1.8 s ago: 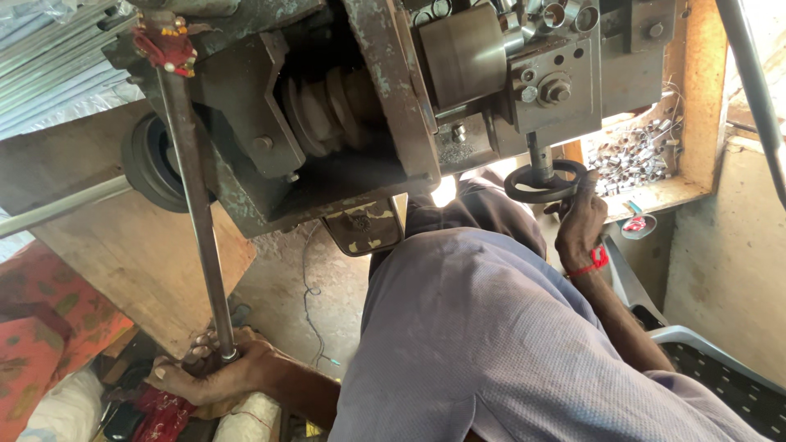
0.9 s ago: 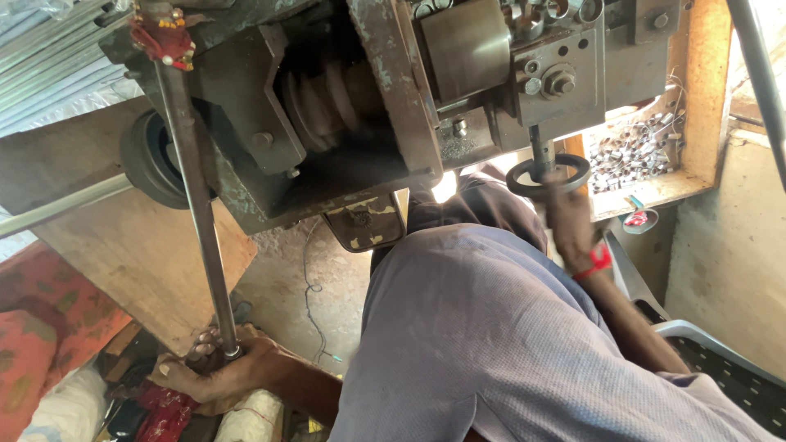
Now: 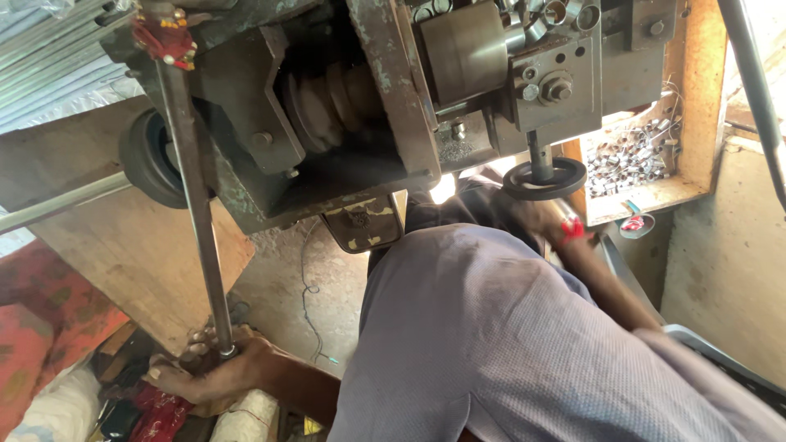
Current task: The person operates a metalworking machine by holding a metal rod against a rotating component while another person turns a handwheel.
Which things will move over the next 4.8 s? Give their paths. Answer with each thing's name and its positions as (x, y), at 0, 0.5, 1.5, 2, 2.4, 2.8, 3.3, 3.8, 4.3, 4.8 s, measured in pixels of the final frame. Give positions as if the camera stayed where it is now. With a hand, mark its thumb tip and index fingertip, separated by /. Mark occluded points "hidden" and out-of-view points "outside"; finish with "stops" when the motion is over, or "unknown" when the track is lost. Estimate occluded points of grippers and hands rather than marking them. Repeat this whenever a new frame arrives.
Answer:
left hand: (154, 375)/(152, 348) (162, 374)/(168, 356) (211, 332)/(168, 364) (220, 329)/(178, 364) (228, 325)/(167, 368) (201, 349)/(167, 365) (159, 366)/(171, 357) (180, 369)/(141, 387) (214, 335)/(171, 371) (200, 356)/(167, 363)
right hand: (515, 195)/(512, 192) (530, 200)/(521, 208) (602, 166)/(570, 203) (556, 207)/(543, 195) (533, 183)/(527, 177) (540, 178)/(540, 173) (603, 172)/(565, 202) (619, 167)/(580, 204) (538, 179)/(538, 177) (540, 179)/(530, 179)

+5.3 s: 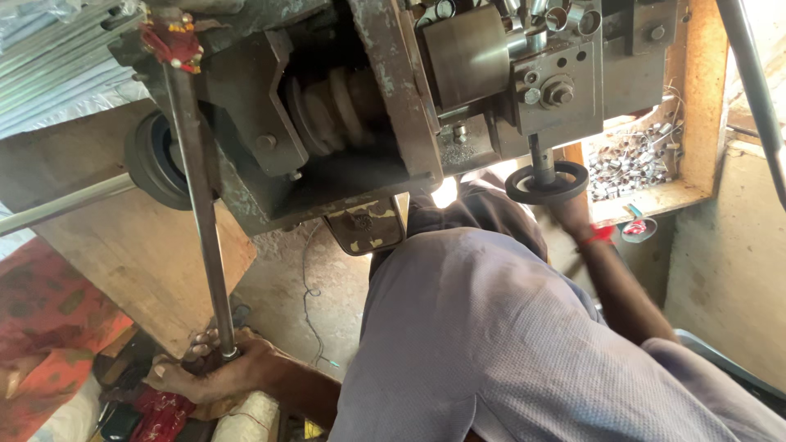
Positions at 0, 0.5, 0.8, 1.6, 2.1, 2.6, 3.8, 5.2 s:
left hand: (157, 367)/(167, 354) (167, 361)/(176, 355) (170, 364)/(169, 352) (207, 336)/(172, 366) (156, 374)/(181, 357) (171, 366)/(172, 351) (180, 364)/(182, 349) (172, 368)/(178, 354)
right hand: (536, 188)/(533, 180) (608, 176)/(568, 209) (621, 172)/(576, 203) (568, 193)/(557, 194) (519, 189)/(513, 187) (518, 210)/(513, 214) (538, 194)/(529, 219) (551, 197)/(535, 214)

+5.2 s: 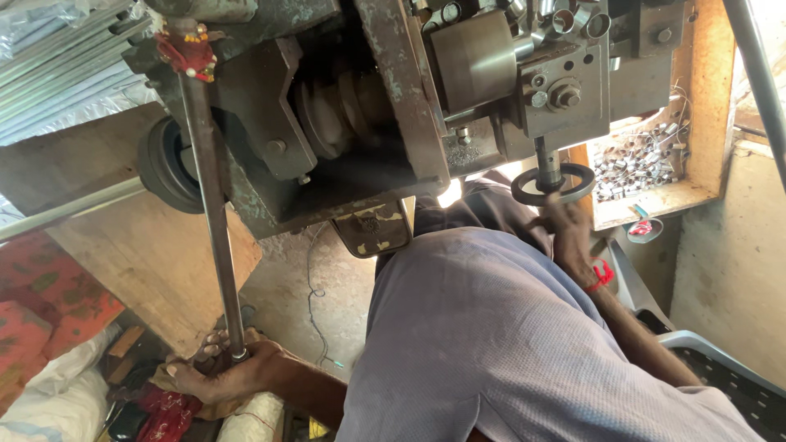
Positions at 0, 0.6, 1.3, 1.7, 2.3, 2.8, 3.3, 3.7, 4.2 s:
left hand: (179, 368)/(184, 354) (217, 332)/(177, 363) (219, 327)/(182, 365) (232, 337)/(189, 369) (169, 365)/(166, 349) (196, 353)/(175, 351) (175, 363)/(188, 355) (199, 368)/(174, 352) (221, 338)/(182, 363)
right hand: (555, 198)/(539, 216) (626, 176)/(581, 209) (543, 187)/(546, 182) (535, 188)/(528, 182) (541, 189)/(540, 180) (609, 180)/(569, 212) (624, 173)/(582, 208) (521, 202)/(519, 216) (520, 197)/(516, 188)

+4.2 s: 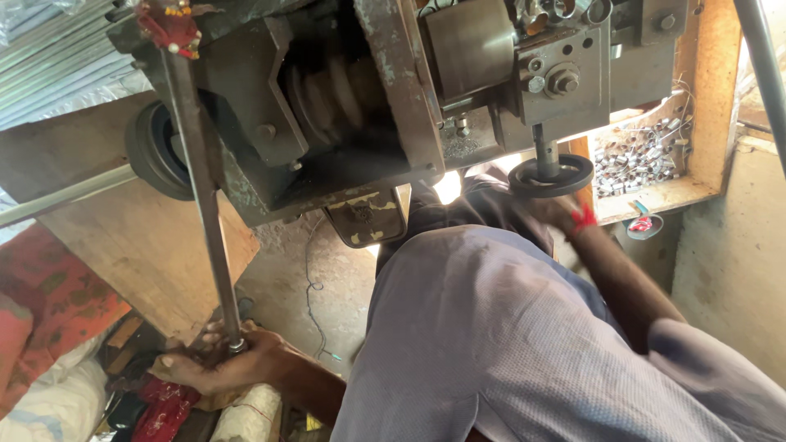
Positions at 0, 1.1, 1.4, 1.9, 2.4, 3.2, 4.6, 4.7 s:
left hand: (219, 333)/(180, 359) (167, 361)/(186, 352) (171, 360)/(188, 349) (209, 349)/(172, 361) (213, 332)/(173, 365) (171, 359)/(152, 348) (186, 362)/(156, 358) (202, 346)/(166, 359)
right hand: (522, 190)/(517, 181) (614, 169)/(568, 193) (627, 166)/(584, 201) (536, 191)/(532, 206) (518, 197)/(516, 192) (527, 206)/(524, 209) (569, 184)/(562, 185) (564, 197)/(552, 200)

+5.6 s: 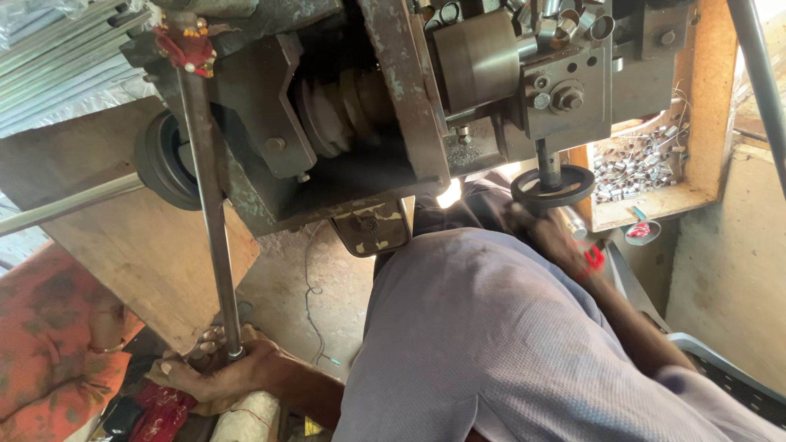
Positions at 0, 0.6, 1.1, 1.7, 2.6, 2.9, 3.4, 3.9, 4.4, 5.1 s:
left hand: (214, 335)/(173, 362) (186, 369)/(189, 352) (215, 335)/(174, 362) (178, 379)/(158, 360) (174, 367)/(157, 359) (170, 371)/(183, 346) (204, 337)/(187, 346) (218, 333)/(180, 365) (225, 327)/(176, 358) (168, 369)/(178, 347)
right hand: (525, 210)/(520, 208) (619, 177)/(574, 210) (608, 174)/(576, 204) (520, 222)/(512, 226) (545, 207)/(537, 215) (613, 180)/(568, 203) (627, 173)/(591, 208) (521, 183)/(523, 184) (554, 194)/(545, 185) (537, 213)/(530, 219)

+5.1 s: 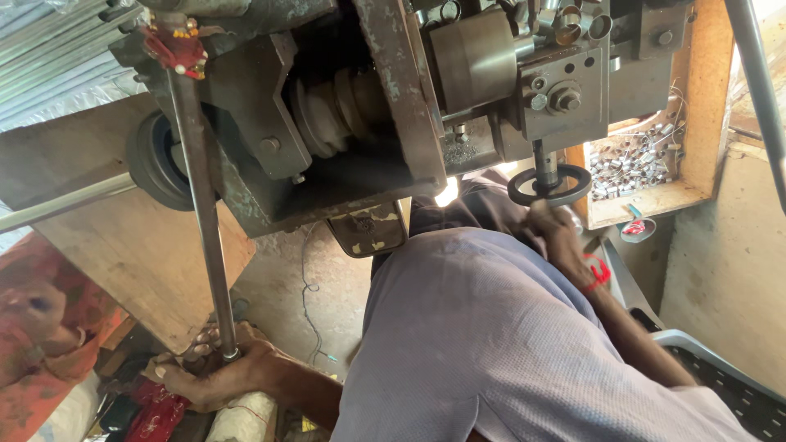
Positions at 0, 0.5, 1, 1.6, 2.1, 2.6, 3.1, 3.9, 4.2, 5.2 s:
left hand: (163, 371)/(174, 348) (167, 370)/(170, 352) (191, 354)/(174, 351) (193, 345)/(152, 367) (152, 373)/(176, 351) (164, 368)/(179, 349) (167, 368)/(172, 349) (169, 368)/(165, 348) (215, 336)/(173, 368) (196, 341)/(167, 361)
right hand: (536, 211)/(529, 216) (618, 177)/(577, 210) (622, 170)/(578, 208) (541, 220)/(519, 218) (527, 205)/(519, 198) (569, 194)/(544, 208) (617, 175)/(579, 209) (547, 178)/(546, 176) (525, 195)/(520, 189) (596, 178)/(559, 194)

